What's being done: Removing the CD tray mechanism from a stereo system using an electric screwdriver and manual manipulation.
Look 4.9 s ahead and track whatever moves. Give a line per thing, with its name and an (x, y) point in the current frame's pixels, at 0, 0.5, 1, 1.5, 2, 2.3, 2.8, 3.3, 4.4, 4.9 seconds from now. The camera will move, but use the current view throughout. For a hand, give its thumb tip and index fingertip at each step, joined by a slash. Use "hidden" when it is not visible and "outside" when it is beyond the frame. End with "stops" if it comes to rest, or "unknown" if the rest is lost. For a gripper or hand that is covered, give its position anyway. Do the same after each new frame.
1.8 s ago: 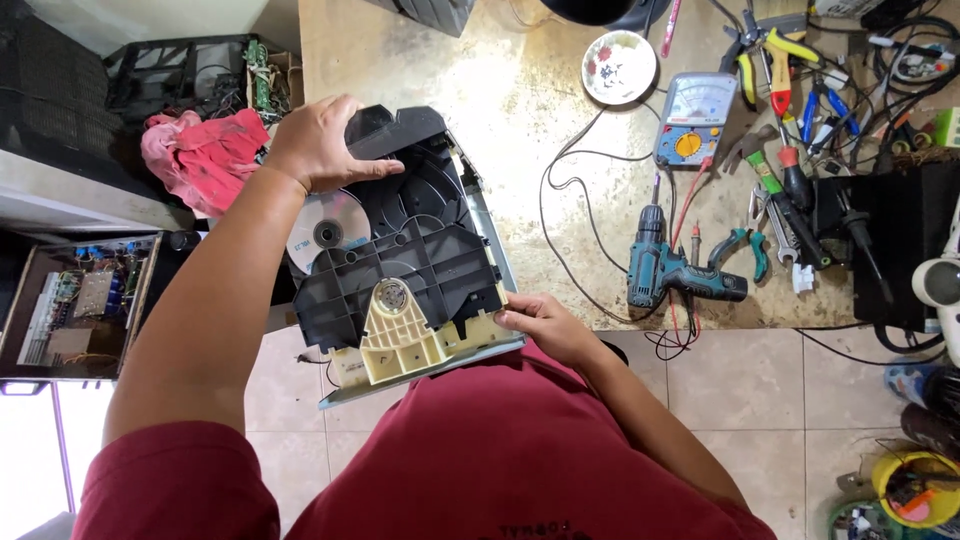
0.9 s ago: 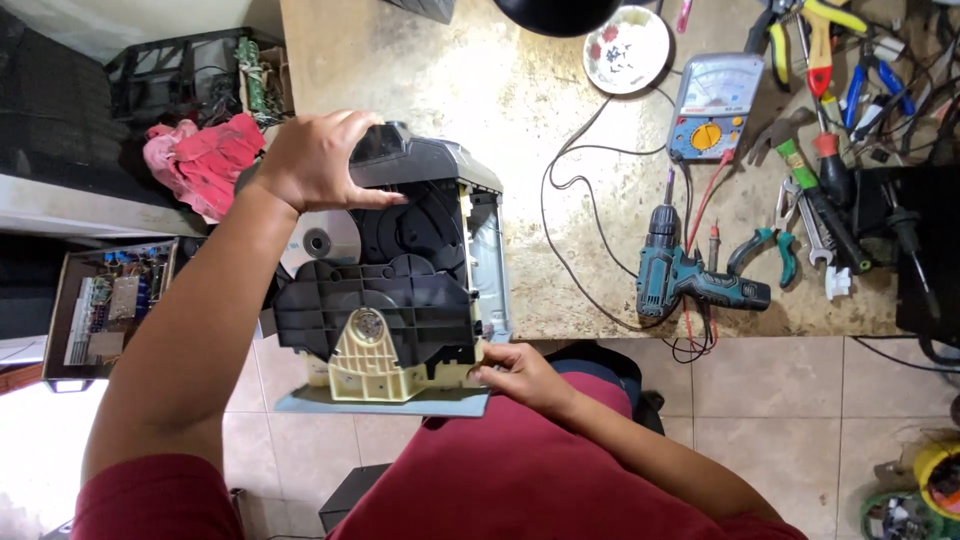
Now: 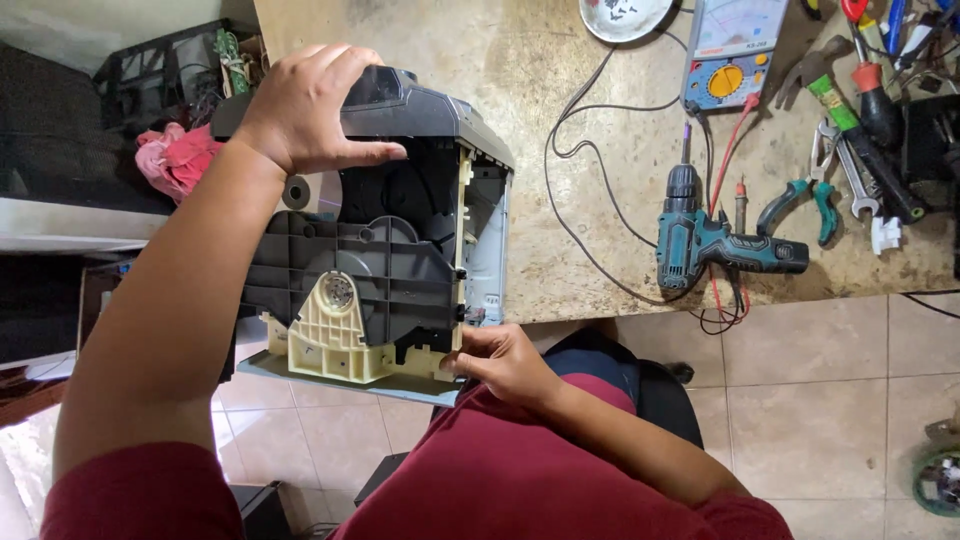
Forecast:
open stereo system with CD tray mechanism: (367, 247) (373, 178) (355, 131) (346, 123) (348, 119) (343, 110) (344, 110) (353, 154) (365, 236) (368, 243)
left hand: (402, 152)/(379, 68) (358, 41)/outside outside outside outside outside outside (366, 24)/outside (387, 138)/(352, 41) (385, 124)/(381, 117)
right hand: (444, 362)/(431, 352) (436, 286)/(437, 295) (421, 186)/(428, 176) (409, 221)/(414, 152) (408, 202)/(410, 138) (410, 178)/(403, 110) (415, 190)/(405, 126) (455, 281)/(445, 259) (480, 338)/(482, 318) (464, 360)/(475, 323)

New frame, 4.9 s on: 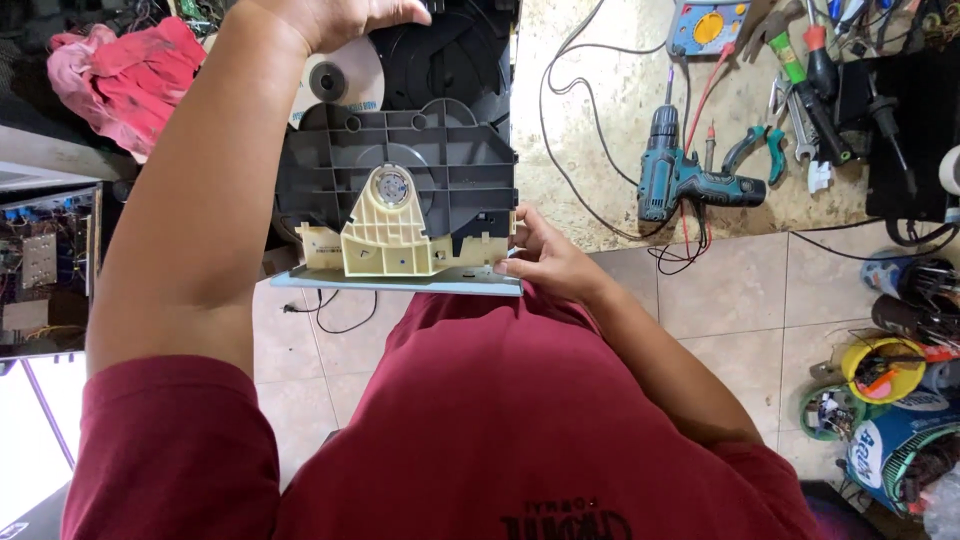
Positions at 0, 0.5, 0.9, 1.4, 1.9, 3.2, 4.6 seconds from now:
open stereo system with CD tray mechanism: (399, 147) (407, 127) (424, 128) (413, 127) (389, 130) (408, 144) (470, 112)
right hand: (497, 267)/(506, 233) (499, 250)/(507, 232) (499, 253)/(503, 232) (497, 259)/(493, 233) (503, 266)/(495, 232) (540, 283)/(532, 242) (578, 259)/(589, 231)

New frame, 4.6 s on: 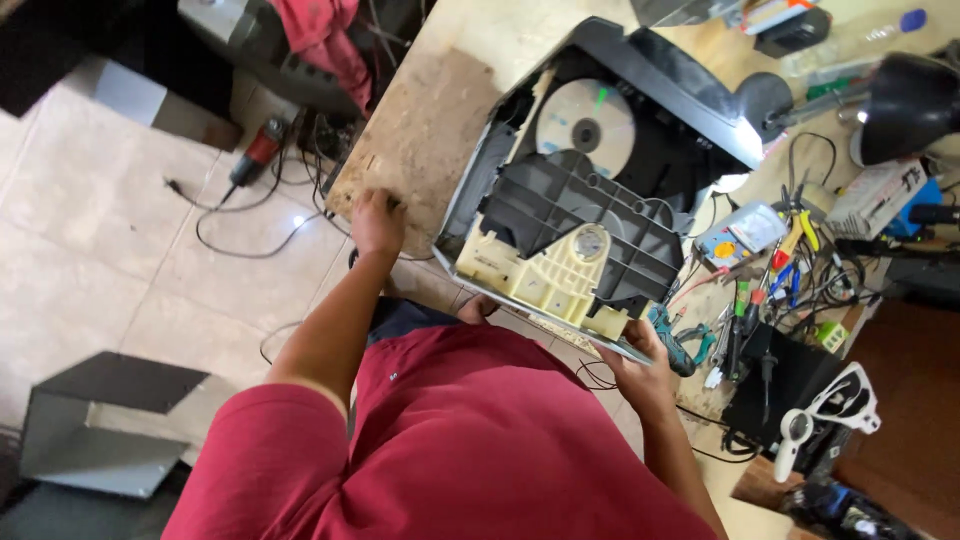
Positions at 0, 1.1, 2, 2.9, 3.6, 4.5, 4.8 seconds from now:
open stereo system with CD tray mechanism: (593, 195) (561, 181) (560, 208) (559, 198) (611, 194) (561, 196) (545, 197)
small black square piece: hidden hidden hidden hidden hidden (649, 255) (668, 240)
left hand: (403, 209)/(391, 200) (487, 162)/(471, 166) (392, 191)/(395, 201) (400, 181)/(396, 189) (538, 242)/(548, 237) (562, 89)/(558, 16) (532, 90)/(534, 35)
right hand: (597, 352)/(618, 337) (549, 327)/(552, 315) (525, 321)/(529, 335) (459, 296)/(455, 287) (577, 303)/(593, 268) (649, 256)/(653, 254) (665, 235)/(685, 213)

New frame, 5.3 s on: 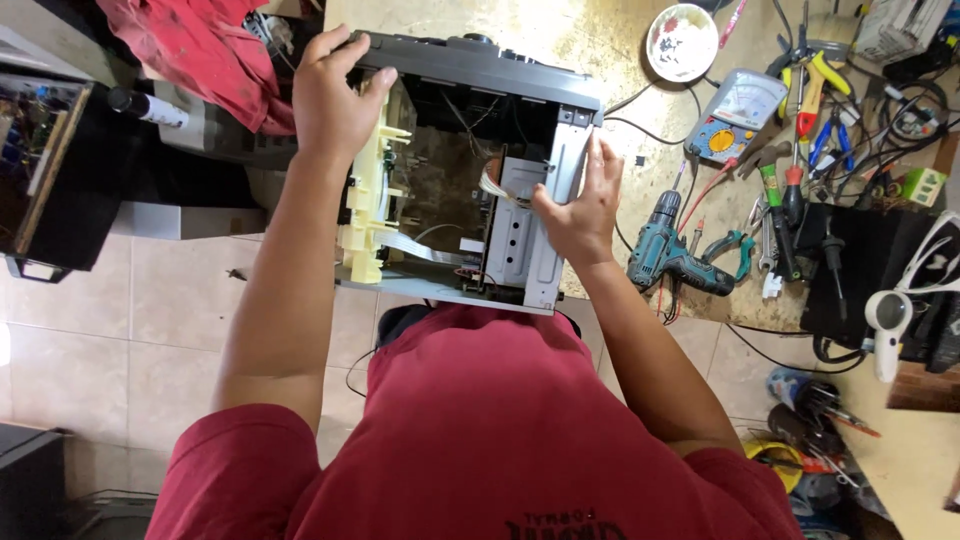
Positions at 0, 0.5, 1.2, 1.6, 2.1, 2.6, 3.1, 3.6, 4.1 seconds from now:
open stereo system with CD tray mechanism: (465, 177) (465, 169) (466, 167) (466, 171) (464, 186) (449, 206) (457, 208) (466, 199) (464, 182)
left hand: (386, 70)/(361, 37) (272, 126)/(266, 108) (279, 217)/(273, 212) (336, 302)/(331, 309) (333, 298)/(329, 302) (289, 282)/(302, 247) (319, 272)/(331, 262) (339, 258)/(375, 253) (355, 259)/(381, 264)
right hand: (540, 187)/(593, 133) (547, 188)/(610, 123) (542, 190)/(605, 122) (542, 191)/(604, 124) (541, 187)/(599, 125) (546, 195)/(602, 133) (544, 198)/(601, 136) (546, 191)/(601, 132) (530, 155)/(577, 86)

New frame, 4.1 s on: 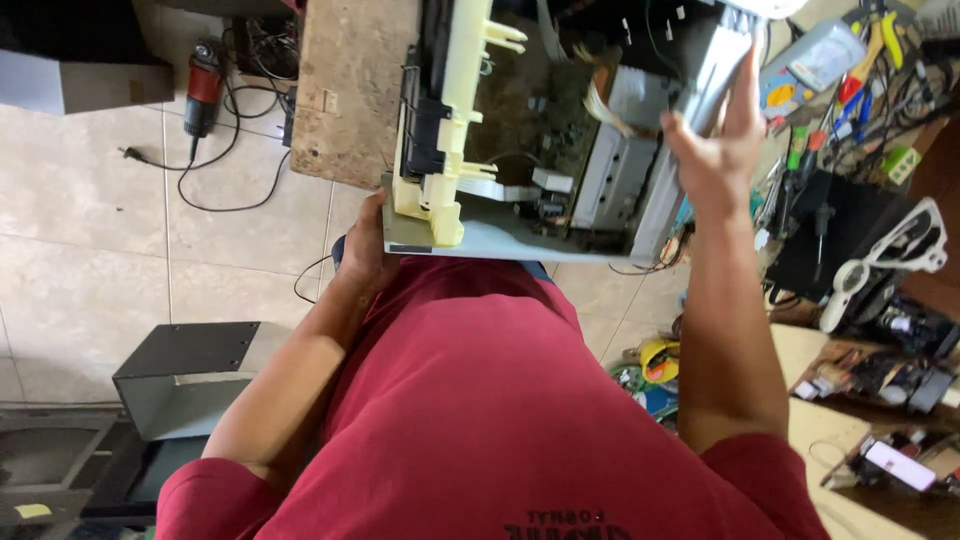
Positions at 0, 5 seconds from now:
open stereo system with CD tray mechanism: (555, 120) (584, 67)
right hand: (665, 110)/(755, 31) (645, 204)/(709, 162)

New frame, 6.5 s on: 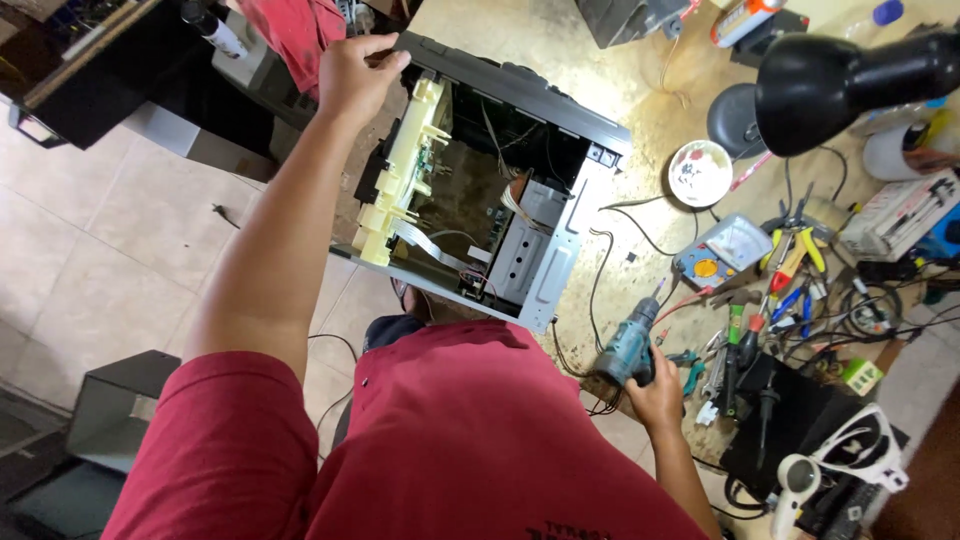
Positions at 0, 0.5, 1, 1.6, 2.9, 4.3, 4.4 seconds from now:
open stereo system with CD tray mechanism: (483, 187) (478, 181) (452, 187) (469, 193) (460, 189) (474, 190) (469, 188)
teal cordless electric screwdriver: (630, 349) (802, 331) outside outside outside (532, 19) (568, 30)
left hand: (405, 58)/(395, 38) (417, 53)/(418, 28) (432, 75)/(446, 58) (458, 68)/(462, 70) (453, 70)/(457, 73) (472, 81)/(471, 67) (472, 75)/(476, 69)
right hand: (628, 378)/(652, 344) (722, 337)/(719, 343) (424, 35)/(457, 50) (425, 26)/(456, 43) (427, 32)/(454, 51) (487, 50)/(516, 81) (515, 70)/(538, 93)

